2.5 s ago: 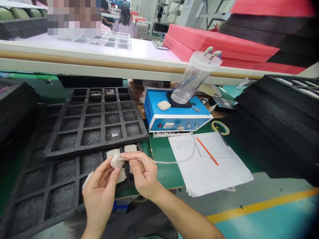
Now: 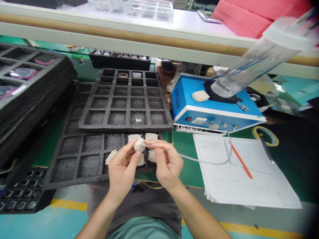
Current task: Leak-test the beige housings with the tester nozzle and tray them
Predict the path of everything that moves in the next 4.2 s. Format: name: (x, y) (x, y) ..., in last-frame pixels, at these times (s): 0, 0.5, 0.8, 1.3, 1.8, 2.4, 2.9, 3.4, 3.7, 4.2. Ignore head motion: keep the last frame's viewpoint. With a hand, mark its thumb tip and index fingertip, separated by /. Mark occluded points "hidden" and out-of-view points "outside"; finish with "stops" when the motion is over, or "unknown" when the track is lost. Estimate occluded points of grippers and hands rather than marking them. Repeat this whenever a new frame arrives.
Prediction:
clear tester hose with nozzle: (198, 161) (195, 159) (189, 157) (189, 156) (189, 156) (189, 156) (190, 156) (198, 161) (204, 165) (186, 146)
beige housing: (140, 145) (139, 145) (137, 143) (137, 143) (138, 143) (137, 143) (137, 143) (137, 141) (115, 142) (113, 143)
beige housing: (111, 157) (111, 157) (111, 157) (111, 157) (111, 157) (111, 157) (111, 157) (111, 157) (111, 157) (114, 163)
left hand: (142, 152)/(137, 140) (142, 151)/(136, 140) (140, 149)/(133, 139) (140, 149)/(133, 138) (141, 149)/(134, 137) (140, 149)/(133, 138) (140, 149)/(133, 138) (134, 147)/(128, 135) (111, 140)/(119, 138) (117, 162)/(115, 153)
right hand: (157, 149)/(151, 147) (156, 149)/(150, 145) (157, 146)/(148, 144) (156, 146)/(148, 143) (155, 146)/(148, 143) (155, 145)/(148, 143) (156, 145)/(147, 142) (162, 149)/(155, 144) (167, 148)/(159, 144) (131, 122)/(131, 122)

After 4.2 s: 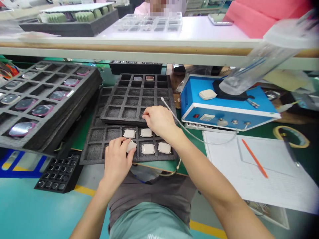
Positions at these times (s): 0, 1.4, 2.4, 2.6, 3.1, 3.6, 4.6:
clear tester hose with nozzle: (195, 137) (195, 137) (195, 137) (195, 137) (195, 137) (204, 150) (205, 155)
beige housing: (131, 146) (144, 141) (133, 140) (131, 138) (136, 136) (145, 131) (148, 130)
small white plug: hidden (153, 144) (143, 141) hidden hidden hidden hidden
left hand: (132, 148)/(131, 141) (149, 137)/(150, 133) (139, 135)/(143, 134) (140, 136)/(141, 133) (138, 134)/(138, 127) (149, 137)/(144, 130) (151, 138)/(146, 130)
right hand: (145, 116)/(144, 117) (155, 144)/(152, 146) (140, 142)/(146, 128) (198, 148)/(204, 151) (165, 131)/(165, 129) (166, 134)/(163, 134) (161, 135)/(158, 135)

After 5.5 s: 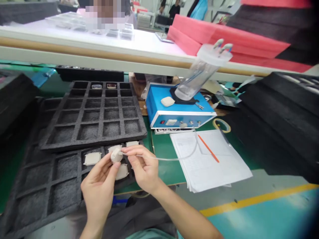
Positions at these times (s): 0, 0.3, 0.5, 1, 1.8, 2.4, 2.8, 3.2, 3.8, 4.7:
clear tester hose with nozzle: (169, 159) (166, 158) (166, 158) (153, 150) (153, 150) (153, 150) (153, 150) (161, 154) (161, 155) (158, 157)
beige housing: (117, 155) (115, 154) (117, 153) (115, 158) (118, 157) (122, 152) (168, 92) (169, 100) (166, 96) (165, 96)
left hand: (120, 162)/(111, 152) (120, 161)/(111, 151) (120, 161)/(111, 152) (114, 163)/(111, 152) (117, 163)/(111, 153) (124, 157)/(118, 144) (174, 89)/(174, 85) (172, 100)/(174, 97) (169, 89)/(173, 88) (161, 152)/(163, 149)
right hand: (130, 156)/(125, 158) (129, 156)/(124, 156) (129, 155)/(124, 155) (125, 159)/(120, 162) (178, 135)/(172, 135) (179, 132)/(178, 133) (195, 142)/(198, 136) (185, 151)/(180, 145) (180, 156)/(174, 150) (182, 152)/(178, 148)

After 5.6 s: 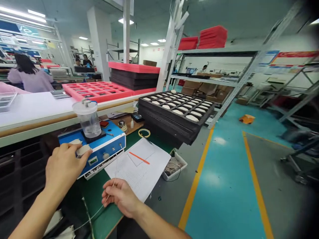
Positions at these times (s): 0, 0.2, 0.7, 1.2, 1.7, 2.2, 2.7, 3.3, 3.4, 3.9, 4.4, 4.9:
clear tester hose with nozzle: (102, 206) (100, 215) (122, 209) (131, 203) (122, 201) (124, 205) (125, 205) (125, 205) (125, 205) (125, 204) (120, 208) (120, 208)
beige housing: (83, 151) (84, 157) (82, 164) stops
left hand: (87, 149)/(80, 147) (86, 164)/(81, 158) outside outside outside outside outside outside outside outside outside outside
right hand: (102, 190)/(101, 190) (94, 212)/(94, 216) outside outside outside outside outside outside outside outside outside outside

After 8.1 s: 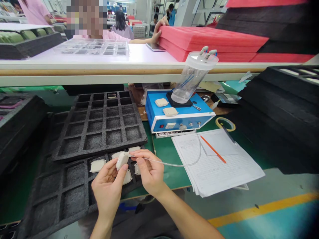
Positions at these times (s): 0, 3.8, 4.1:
clear tester hose with nozzle: (175, 165) (196, 182) (196, 182)
beige housing: (122, 160) hidden (102, 177)
right hand: (138, 159)/(131, 157) (205, 172)/(208, 167) unknown

